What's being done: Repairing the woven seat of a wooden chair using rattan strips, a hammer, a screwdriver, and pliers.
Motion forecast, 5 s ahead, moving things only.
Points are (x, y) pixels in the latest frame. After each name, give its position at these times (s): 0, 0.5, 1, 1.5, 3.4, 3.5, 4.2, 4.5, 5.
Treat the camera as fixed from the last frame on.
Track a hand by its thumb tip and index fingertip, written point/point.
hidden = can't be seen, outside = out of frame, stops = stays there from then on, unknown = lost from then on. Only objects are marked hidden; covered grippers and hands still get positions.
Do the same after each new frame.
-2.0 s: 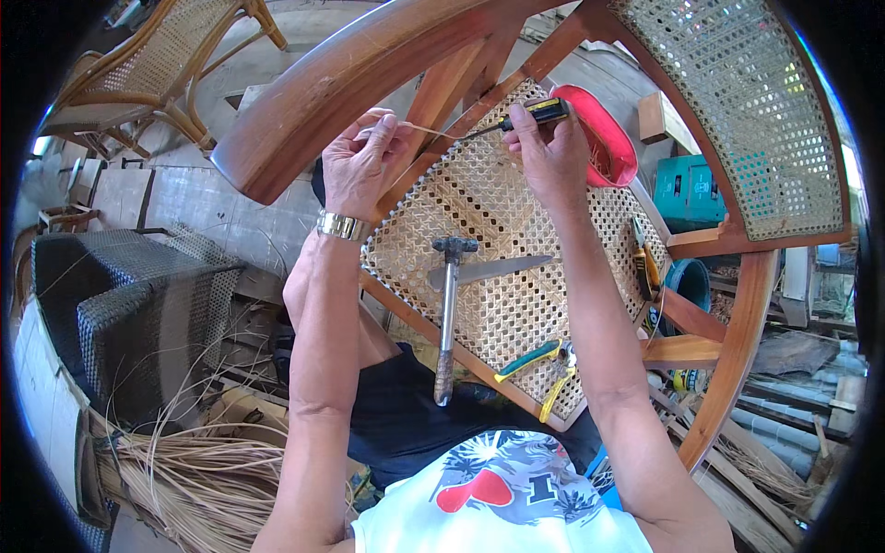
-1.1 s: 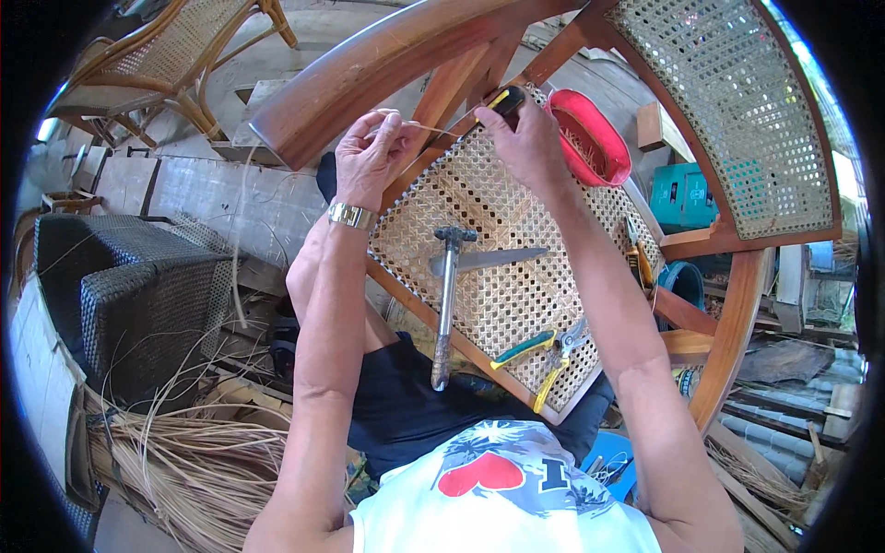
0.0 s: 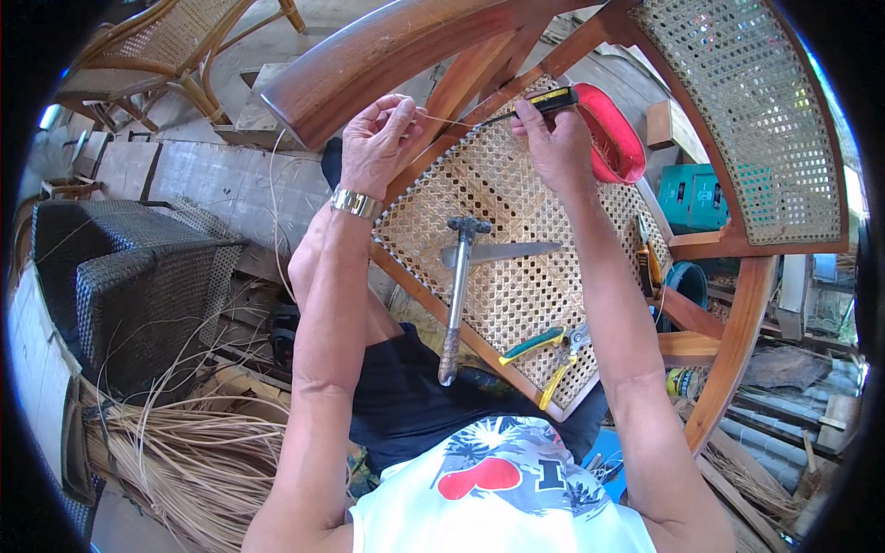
black and yellow screwdriver: (534, 106) (534, 107) (521, 109) (489, 111) (511, 112) (511, 112) (512, 125) (519, 118) (504, 120)
right hand: (516, 102)/(523, 110) (517, 105)/(521, 107) (503, 108)/(508, 112) (470, 114)/(481, 113) (489, 115)/(499, 118) (486, 116)/(496, 118) (491, 123)/(495, 127) (498, 116)/(496, 123) (476, 126)/(485, 126)

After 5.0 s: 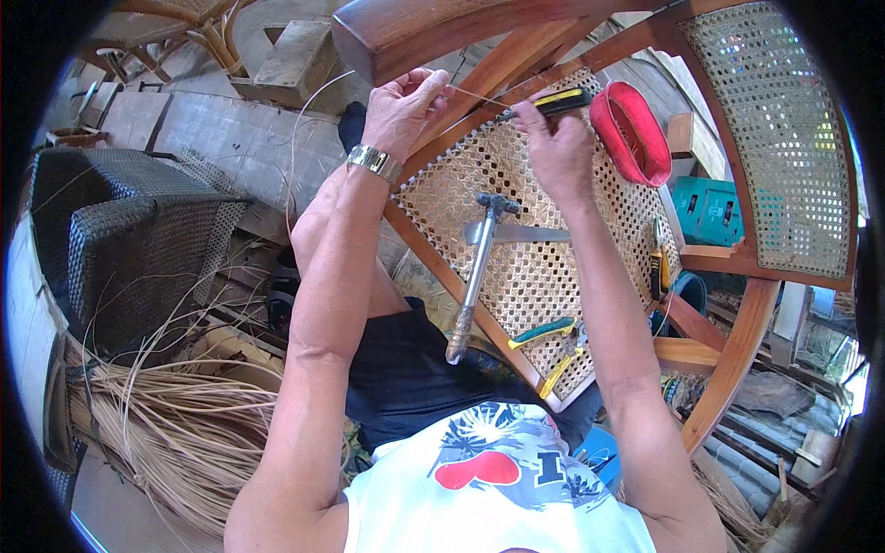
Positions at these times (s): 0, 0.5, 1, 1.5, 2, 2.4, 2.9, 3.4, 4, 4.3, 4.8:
black and yellow screwdriver: (546, 105) (529, 91) (550, 103) (534, 104) (540, 100) (552, 110) (511, 114) (539, 113) (533, 115) (523, 113) (502, 107)
right hand: (518, 106)/(525, 108) (512, 94)/(526, 99) (530, 97)/(528, 107) (519, 99)/(520, 110) (514, 105)/(525, 105) (531, 103)/(527, 112) (492, 119)/(503, 123) (507, 116)/(514, 118) (508, 112)/(511, 116) (493, 120)/(500, 118) (474, 122)/(486, 121)

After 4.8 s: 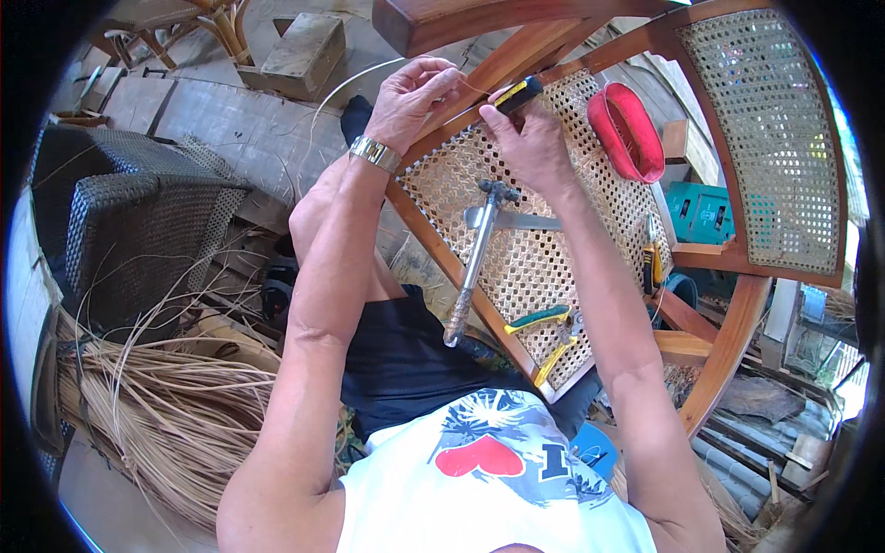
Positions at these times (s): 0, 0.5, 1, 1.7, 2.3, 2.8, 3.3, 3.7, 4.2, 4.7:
black and yellow screwdriver: (506, 100) (541, 106) (527, 105) (491, 113) (534, 120) (537, 114) (520, 108) (531, 98) (518, 107) (495, 115)
thin rattan strip: (467, 84) (458, 86) (441, 85) (449, 91) stops
left hand: (453, 76)/(453, 69) (451, 73)/(455, 63) (427, 68)/(428, 72) (435, 70)/(438, 75) (434, 74)/(436, 77) (433, 73)/(435, 76) (429, 73)/(432, 75) (433, 74)/(437, 76) stops
right hand: (479, 112)/(490, 113) (523, 96)/(515, 107) (508, 100)/(501, 110) (472, 116)/(483, 120) (522, 109)/(510, 121) (523, 104)/(510, 118) (496, 107)/(499, 113) (505, 96)/(504, 101) (498, 102)/(493, 111) (466, 129)/(475, 128)

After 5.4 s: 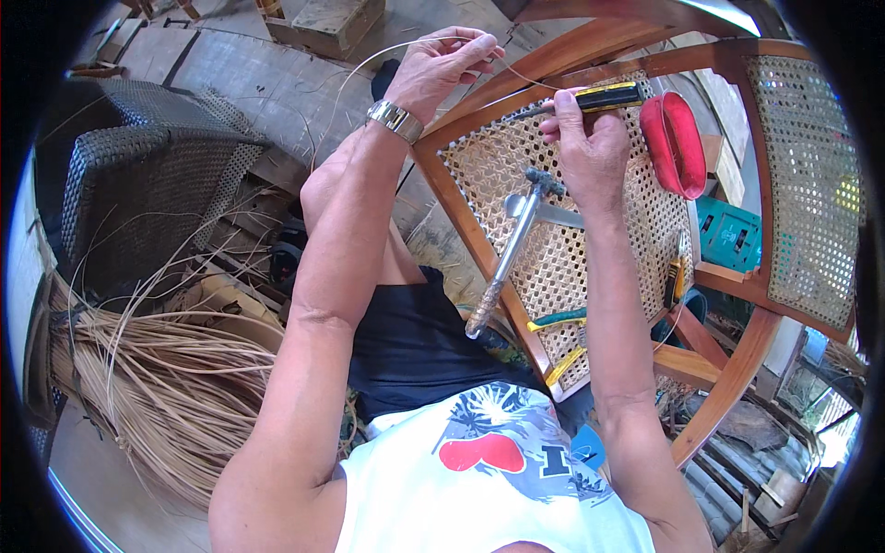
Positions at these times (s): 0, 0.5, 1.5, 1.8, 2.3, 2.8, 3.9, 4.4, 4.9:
black and yellow screwdriver: (581, 102) (582, 103) (555, 104) (541, 107) (577, 108) (570, 105) (583, 109) (563, 106) (564, 106)
thin rattan strip: (503, 64) (507, 66) (504, 65) (505, 64) (509, 68) (508, 66) (503, 85) (502, 80) (501, 76)
left hand: (491, 46)/(493, 46) (495, 48)/(495, 47) (492, 48)/(493, 48) (491, 47)/(493, 46) (496, 50)/(495, 48) (495, 50)/(494, 49) (498, 71)/(498, 74) (495, 65)/(492, 73) (491, 59)/(487, 66)
right hand: (561, 92)/(557, 100) (569, 92)/(557, 104) (519, 107)/(527, 106) (513, 114)/(524, 101) (556, 97)/(555, 103) (548, 98)/(547, 102) (567, 93)/(551, 102) (541, 96)/(533, 102) (528, 108)/(532, 104)

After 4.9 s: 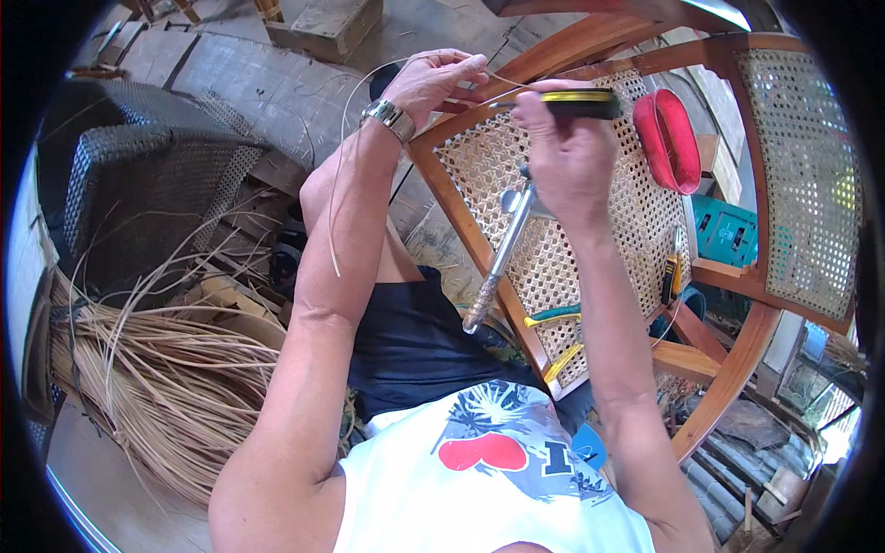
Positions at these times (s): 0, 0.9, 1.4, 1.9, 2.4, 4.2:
black and yellow screwdriver: (556, 102) (504, 114) (555, 103) (532, 110) (476, 132) (531, 110)
thin rattan strip: (495, 76) (499, 76) (489, 32) stops
left hand: (485, 60)/(481, 67) (492, 63)/(486, 68) (495, 72)/(491, 60) (476, 39)/(474, 19) (443, 19)/(455, 18) (451, 22)/(458, 17)
right hand: (520, 104)/(525, 102) (478, 124)/(489, 119) (516, 106)/(520, 106) (515, 100)/(507, 108) (464, 128)/(479, 128) (521, 98)/(509, 108)

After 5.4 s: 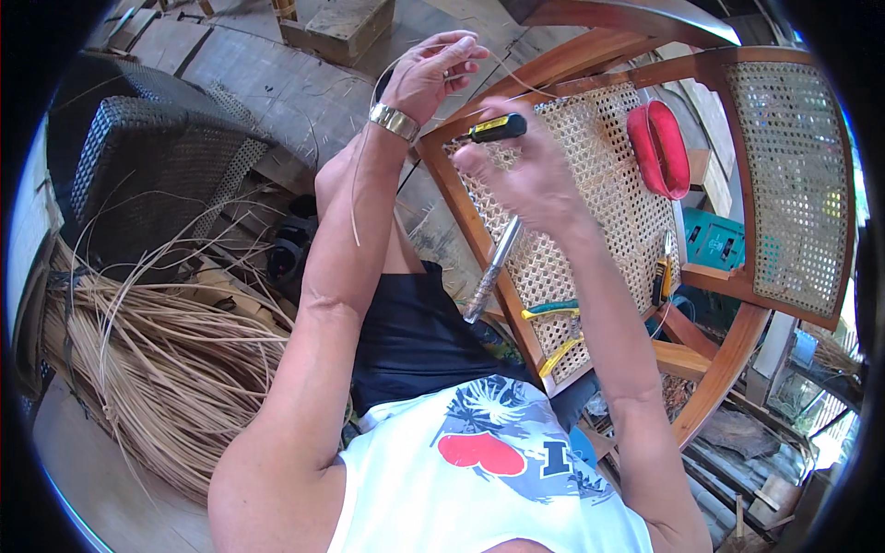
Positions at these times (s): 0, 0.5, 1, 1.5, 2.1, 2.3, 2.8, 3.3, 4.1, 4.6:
black and yellow screwdriver: (487, 131) (487, 131) (484, 125) (482, 120) (532, 107) (538, 115) (536, 117) (518, 120) (461, 121) hidden
right hand: (468, 151)/(494, 122) (472, 102)/(494, 109) (426, 101)/(440, 80) (470, 135)/(477, 107) (498, 116)/(505, 106) (517, 107)/(516, 106) (516, 109)/(510, 111) (498, 113)/(496, 113) (456, 128)/(466, 76) (393, 116)/(408, 114)

